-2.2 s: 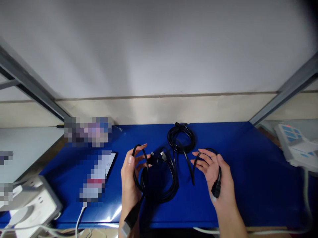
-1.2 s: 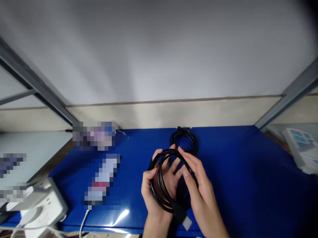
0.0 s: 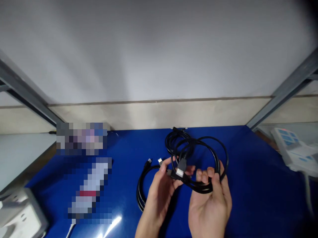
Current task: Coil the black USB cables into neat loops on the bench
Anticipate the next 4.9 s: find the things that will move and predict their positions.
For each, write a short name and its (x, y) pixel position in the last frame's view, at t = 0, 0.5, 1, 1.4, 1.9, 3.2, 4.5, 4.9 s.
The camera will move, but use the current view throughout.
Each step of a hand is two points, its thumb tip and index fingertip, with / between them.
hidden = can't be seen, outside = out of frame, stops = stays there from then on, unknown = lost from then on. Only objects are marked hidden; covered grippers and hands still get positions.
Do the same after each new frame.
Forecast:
black USB cable: (199, 165) (176, 165) (168, 175) (169, 179) (172, 183) (174, 173) (168, 182) (170, 182)
left hand: (167, 165)/(179, 161) (157, 161)/(154, 152) (144, 164)/(150, 156) (148, 163)/(152, 159) (152, 164)/(156, 158) (158, 157)/(165, 157) (151, 157)/(150, 172) (153, 159)/(152, 162)
right hand: (215, 171)/(215, 166) (191, 167)/(186, 160) (191, 161)/(182, 173) (188, 161)/(180, 156) (192, 162)/(183, 161) (194, 164)/(189, 161) (182, 162)/(179, 168) (183, 163)/(176, 163)

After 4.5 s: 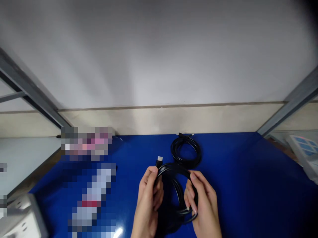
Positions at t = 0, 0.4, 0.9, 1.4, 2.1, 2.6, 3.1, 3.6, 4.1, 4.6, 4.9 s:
black USB cable: (176, 194) (178, 193) (176, 197) (177, 193) (178, 197) (180, 186) (179, 182) (178, 180) (188, 144) (186, 146) (187, 148)
left hand: (157, 165)/(156, 181) (160, 167)/(158, 170) (160, 168)/(157, 171) (164, 169)/(158, 174) (169, 172)/(164, 172) (162, 167)/(160, 160) (160, 167)/(162, 167) (161, 166)/(162, 162) (175, 141)/(179, 138) (175, 142)/(176, 137) (158, 150)/(160, 148)
right hand: (191, 172)/(187, 178) (192, 172)/(184, 172) (184, 175)/(184, 171) (181, 179)/(187, 165) (194, 172)/(187, 175) (195, 177)/(192, 166) unknown

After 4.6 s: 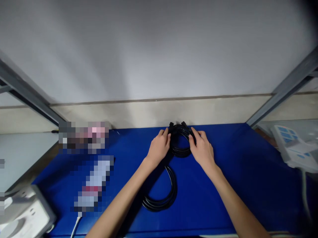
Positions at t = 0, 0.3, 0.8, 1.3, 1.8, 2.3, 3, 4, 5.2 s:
black USB cable: (158, 187) (158, 187) (158, 191) (170, 167) (169, 175) (179, 177) (182, 174) (168, 169) (171, 177)
left hand: (169, 134)/(171, 130) (152, 142)/(155, 140) (143, 182)/(141, 189) (150, 156)/(158, 168) (150, 161)/(158, 158) (167, 169)/(177, 175) (168, 168)/(174, 164) (150, 164)/(149, 176) (146, 168)/(152, 162)
right hand: (192, 136)/(191, 129) (194, 142)/(199, 132) (168, 177)/(174, 180) unknown

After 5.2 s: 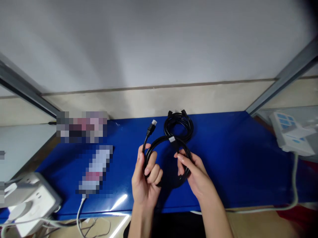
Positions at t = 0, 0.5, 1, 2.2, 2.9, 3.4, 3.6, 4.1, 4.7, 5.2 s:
black USB cable: (167, 160) (167, 162) (172, 168) (159, 157) (173, 157) (169, 162) (168, 162) (169, 159) (168, 153) (169, 160)
left hand: (143, 153)/(149, 147) (143, 158)/(150, 154) (146, 166)/(156, 171) (142, 150)/(147, 144) (152, 152)/(153, 152) (131, 156)/(135, 174) (129, 156)/(134, 170) (136, 151)/(141, 145) (131, 151)/(138, 143) (124, 154)/(141, 146)
right hand: (177, 153)/(176, 155) (176, 153)/(174, 145) (175, 159)/(172, 164) (170, 159)/(172, 147) (191, 164)/(186, 173) (204, 165)/(198, 164) (206, 165)/(202, 150) (197, 149)/(197, 137) (186, 152)/(199, 142) (190, 168)/(198, 150)

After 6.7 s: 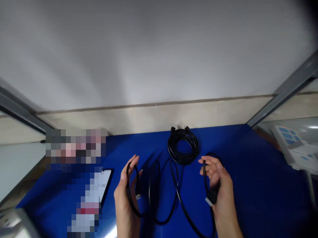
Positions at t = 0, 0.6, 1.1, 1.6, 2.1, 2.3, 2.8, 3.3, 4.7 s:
black USB cable: (173, 187) (177, 180) (187, 182) (182, 185) (186, 185) (185, 186) (183, 187) (187, 183) (189, 186)
left hand: (122, 170)/(134, 160) (133, 164)/(140, 155) (142, 168)/(149, 157) (136, 169)/(141, 157) (126, 173)/(131, 166) (123, 174)/(124, 163) (117, 176)/(121, 159) (105, 183)/(107, 163) (79, 195)/(87, 171)
right hand: (215, 159)/(203, 159) (215, 158)/(204, 148) (244, 165)/(221, 153) (249, 170)/(223, 154) (269, 178)/(237, 159) (271, 178)/(239, 160) (255, 170)/(234, 154) (274, 174)/(248, 156) (287, 175)/(259, 158)

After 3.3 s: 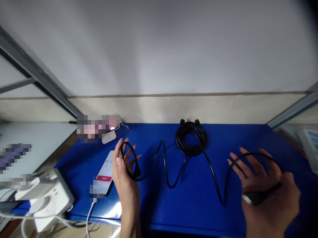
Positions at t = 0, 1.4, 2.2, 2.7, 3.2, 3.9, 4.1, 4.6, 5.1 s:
black USB cable: (191, 165) (193, 168) (193, 182) (176, 179) (175, 169) (186, 168) (192, 175) (177, 175) (177, 175)
left hand: (119, 154)/(121, 141) (100, 158)/(106, 143) (182, 166)/(186, 149) (149, 153)/(153, 144) (169, 156)/(171, 146) (182, 164)/(185, 150) (204, 176)/(193, 150) (165, 166)/(164, 150) (156, 166)/(161, 142)
right hand: (287, 170)/(260, 151) (303, 174)/(273, 155) (191, 168)/(190, 147) (201, 164)/(200, 146) (175, 176)/(183, 149) (188, 168)/(186, 150) (197, 166)/(189, 149) (186, 162)/(185, 148) (199, 158)/(192, 151)

